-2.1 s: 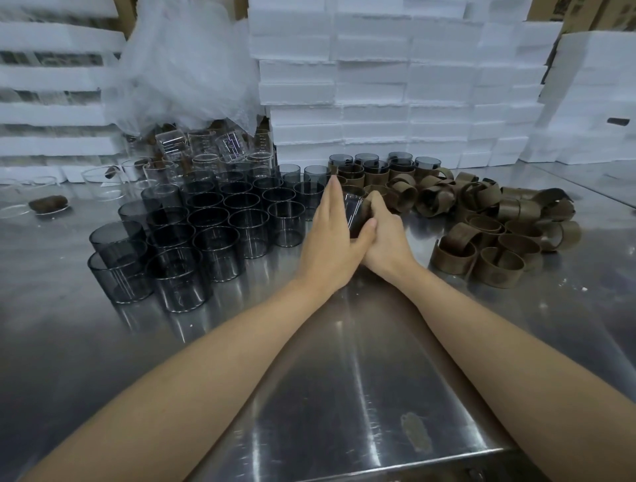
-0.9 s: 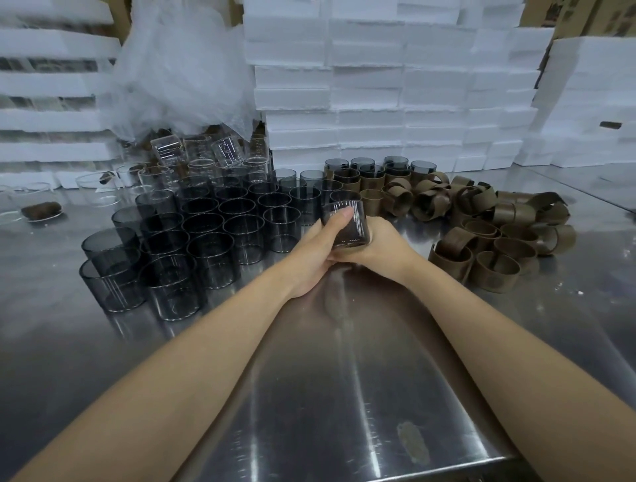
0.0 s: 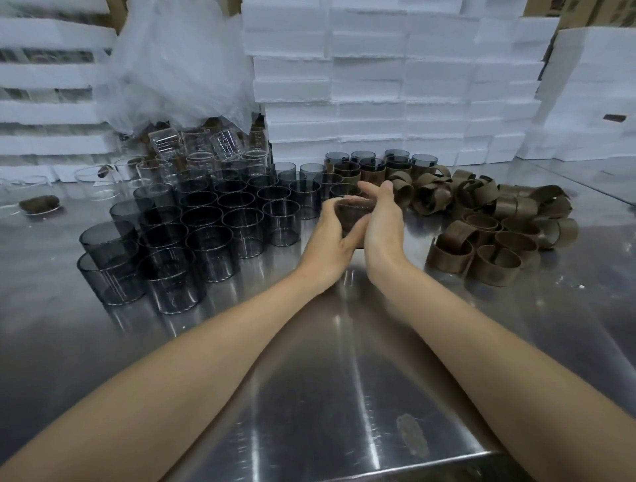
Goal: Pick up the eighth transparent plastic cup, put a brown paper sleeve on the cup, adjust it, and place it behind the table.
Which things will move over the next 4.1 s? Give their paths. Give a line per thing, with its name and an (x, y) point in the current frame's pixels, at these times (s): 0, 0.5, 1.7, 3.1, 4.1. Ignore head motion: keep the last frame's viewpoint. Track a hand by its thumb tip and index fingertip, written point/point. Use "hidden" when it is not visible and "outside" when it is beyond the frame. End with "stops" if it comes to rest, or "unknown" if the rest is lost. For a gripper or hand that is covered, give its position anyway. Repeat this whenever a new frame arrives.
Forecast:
smoky transparent plastic cup: (354, 219) (347, 210) (346, 215) (347, 212) (342, 210)
brown paper sleeve: hidden hidden hidden (388, 208) (341, 195)
left hand: (367, 218)/(355, 204) (337, 191)/(361, 197) (368, 214)/(325, 169) (338, 202)/(348, 194) (336, 196)/(346, 197)
right hand: (388, 183)/(354, 183) (350, 196)/(331, 198) (341, 243)/(354, 226) (387, 215)/(390, 204) (346, 216)/(342, 209)

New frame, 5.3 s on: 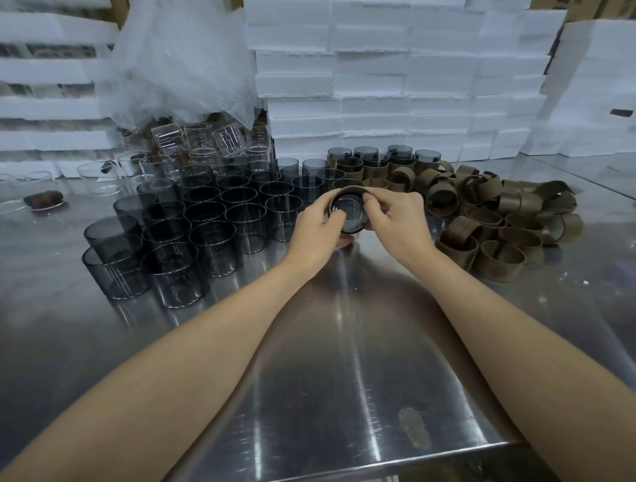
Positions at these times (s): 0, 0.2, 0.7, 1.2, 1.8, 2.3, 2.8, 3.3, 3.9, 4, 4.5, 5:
smoky transparent plastic cup: (350, 212) (354, 212) (354, 200) (354, 196) (355, 193) (360, 197) (349, 205) (349, 213) (346, 208) (345, 208) stops
brown paper sleeve: (352, 199) (355, 200) (356, 194) (354, 197) (355, 199) (360, 189) (349, 206) (349, 213) stops
left hand: (335, 214)/(346, 192) (339, 219)/(348, 190) (347, 200)/(342, 183) (341, 182)/(353, 197) (328, 181)/(350, 197) (353, 203)/(340, 181) (339, 229)/(332, 195) (354, 240)/(337, 206) (343, 237)/(334, 199) (341, 237)/(331, 184) (348, 237)/(330, 191) (341, 239)/(329, 191)
right hand: (368, 194)/(353, 192) (372, 197)/(358, 189) (362, 184)/(345, 189) (369, 176)/(344, 188) (380, 173)/(345, 186) (358, 205)/(364, 166) (350, 225)/(370, 192) (353, 238)/(372, 205) (351, 233)/(368, 197) (351, 237)/(363, 193) (343, 235)/(354, 197) (343, 233)/(353, 196)

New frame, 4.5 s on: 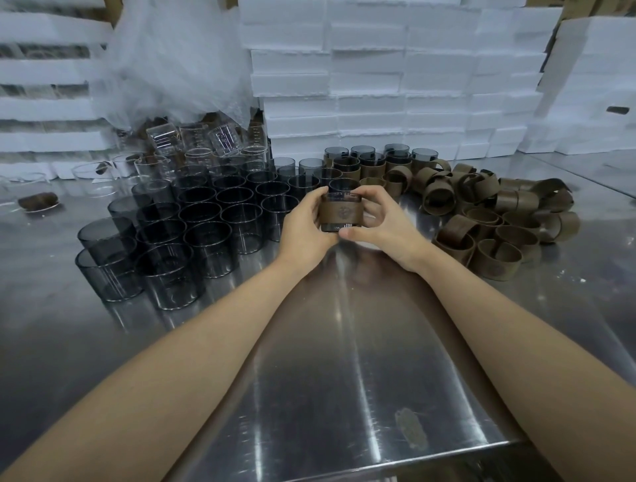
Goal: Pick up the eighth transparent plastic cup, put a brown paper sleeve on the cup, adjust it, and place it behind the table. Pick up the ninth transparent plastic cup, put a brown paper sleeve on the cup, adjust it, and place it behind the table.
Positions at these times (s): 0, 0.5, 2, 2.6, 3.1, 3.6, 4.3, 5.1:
smoky transparent plastic cup: (341, 211) (341, 213) (397, 204) (408, 157) (391, 165) (384, 172) (371, 171) (371, 171)
brown paper sleeve: (341, 212) (341, 213) (395, 209) (401, 162) (385, 168) (382, 177) (370, 178) (370, 178)
brown paper sleeve: hidden hidden (373, 189) (376, 187) (376, 190) (372, 193) (389, 201) (411, 211)
left hand: (345, 237)/(327, 191) (338, 239)/(325, 191) (362, 224)/(363, 222) (393, 209)/(384, 203) (391, 221)/(387, 214) (392, 214)/(383, 205) (379, 217)/(373, 222) (331, 220)/(342, 222)
right hand: (339, 235)/(350, 197) (340, 233)/(350, 195) (388, 202)/(403, 195) (404, 164)/(418, 162) (394, 159)/(405, 162) (380, 176)/(392, 170) (383, 166)/(376, 177) (365, 202)/(358, 179)

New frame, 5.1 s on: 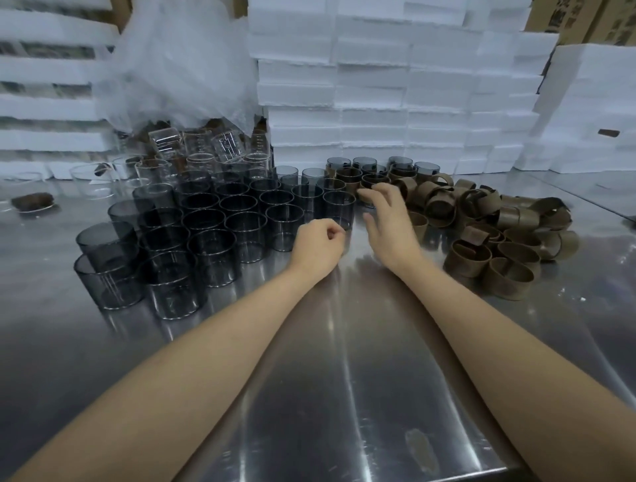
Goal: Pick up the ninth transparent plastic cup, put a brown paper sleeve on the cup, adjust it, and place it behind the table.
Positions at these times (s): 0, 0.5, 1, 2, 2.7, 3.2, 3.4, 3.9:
smoky transparent plastic cup: (338, 210) (359, 198) (360, 203) (344, 225) (358, 214) (366, 210) (355, 217) (375, 191)
left hand: (335, 231)/(346, 233) (345, 208)/(329, 214) (347, 213)/(348, 204) (351, 202)/(340, 218) (364, 236)/(350, 219) (345, 211)/(355, 216) (340, 199)/(353, 209) (325, 219)/(341, 190)
right hand: (369, 214)/(363, 191) (350, 218)/(365, 209) (344, 223)/(362, 178) (337, 239)/(340, 198) (344, 239)/(359, 201) (343, 234)/(366, 196) (344, 239)/(354, 198) (390, 173)/(363, 185)

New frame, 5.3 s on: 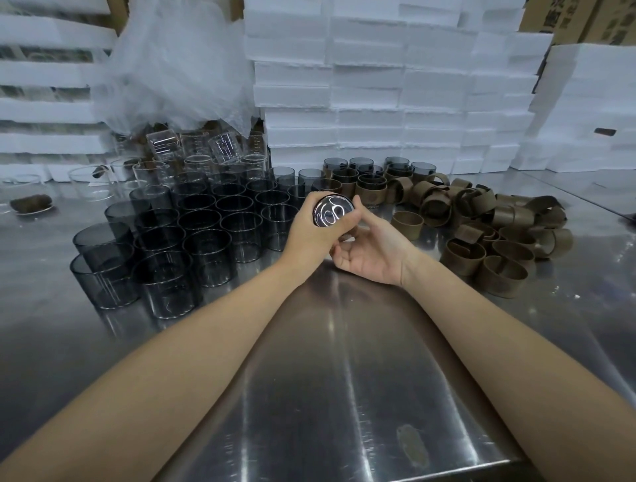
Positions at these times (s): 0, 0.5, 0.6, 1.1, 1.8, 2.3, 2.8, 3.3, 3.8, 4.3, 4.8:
smoky transparent plastic cup: (334, 215) (333, 218) (334, 219) (362, 208) (340, 221) (337, 215) (338, 216) (328, 207) (361, 229) (341, 207) (329, 210)
left hand: (358, 214)/(342, 198) (326, 191)/(337, 202) (310, 191)/(333, 201) (332, 212)/(353, 192) (358, 208)/(325, 174) (345, 205)/(363, 209) (358, 208)/(362, 218) (334, 205)/(332, 215) (367, 222)/(361, 218) (321, 190)/(349, 195) (307, 190)/(343, 205)
right hand: (348, 196)/(329, 221) (345, 198)/(322, 224) (343, 197)/(317, 225) (341, 229)/(360, 208) (332, 252)/(350, 229) (326, 250)/(351, 174) (323, 242)/(350, 223) (353, 201)/(346, 181) (396, 186)/(357, 187) (358, 186)/(340, 176) (329, 233)/(337, 190)

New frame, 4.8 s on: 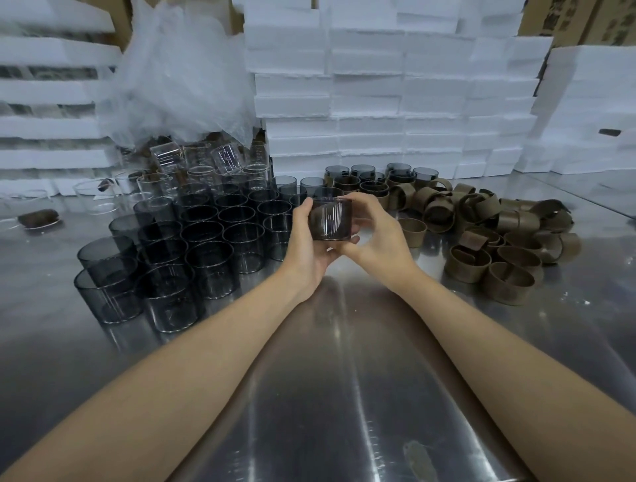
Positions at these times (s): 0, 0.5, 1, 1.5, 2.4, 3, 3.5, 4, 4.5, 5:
smoky transparent plastic cup: (331, 220) (334, 225) (347, 209) (334, 215) (341, 226) (344, 223) (345, 220) (345, 222) (348, 220) (359, 215)
brown paper sleeve: (411, 233) (411, 233) (411, 233) (403, 220) (390, 201) (349, 207) (346, 207) (346, 214) (349, 215) (362, 205)
left hand: (309, 200)/(345, 213) (305, 206)/(333, 215) (341, 207)/(321, 193) (319, 209)/(332, 213) (333, 221)/(327, 205) (342, 215)/(342, 207) (343, 226)/(346, 204) (333, 231)/(335, 204) (336, 231)/(342, 205) (351, 207)/(350, 211)
right hand: (332, 243)/(338, 200) (341, 241)/(344, 202) (345, 219)/(339, 211) (382, 214)/(379, 201) (375, 209)/(398, 188) (345, 230)/(354, 187) (365, 206)/(359, 185) (367, 214)/(356, 194) (367, 207)/(359, 195) (377, 194)/(352, 205)

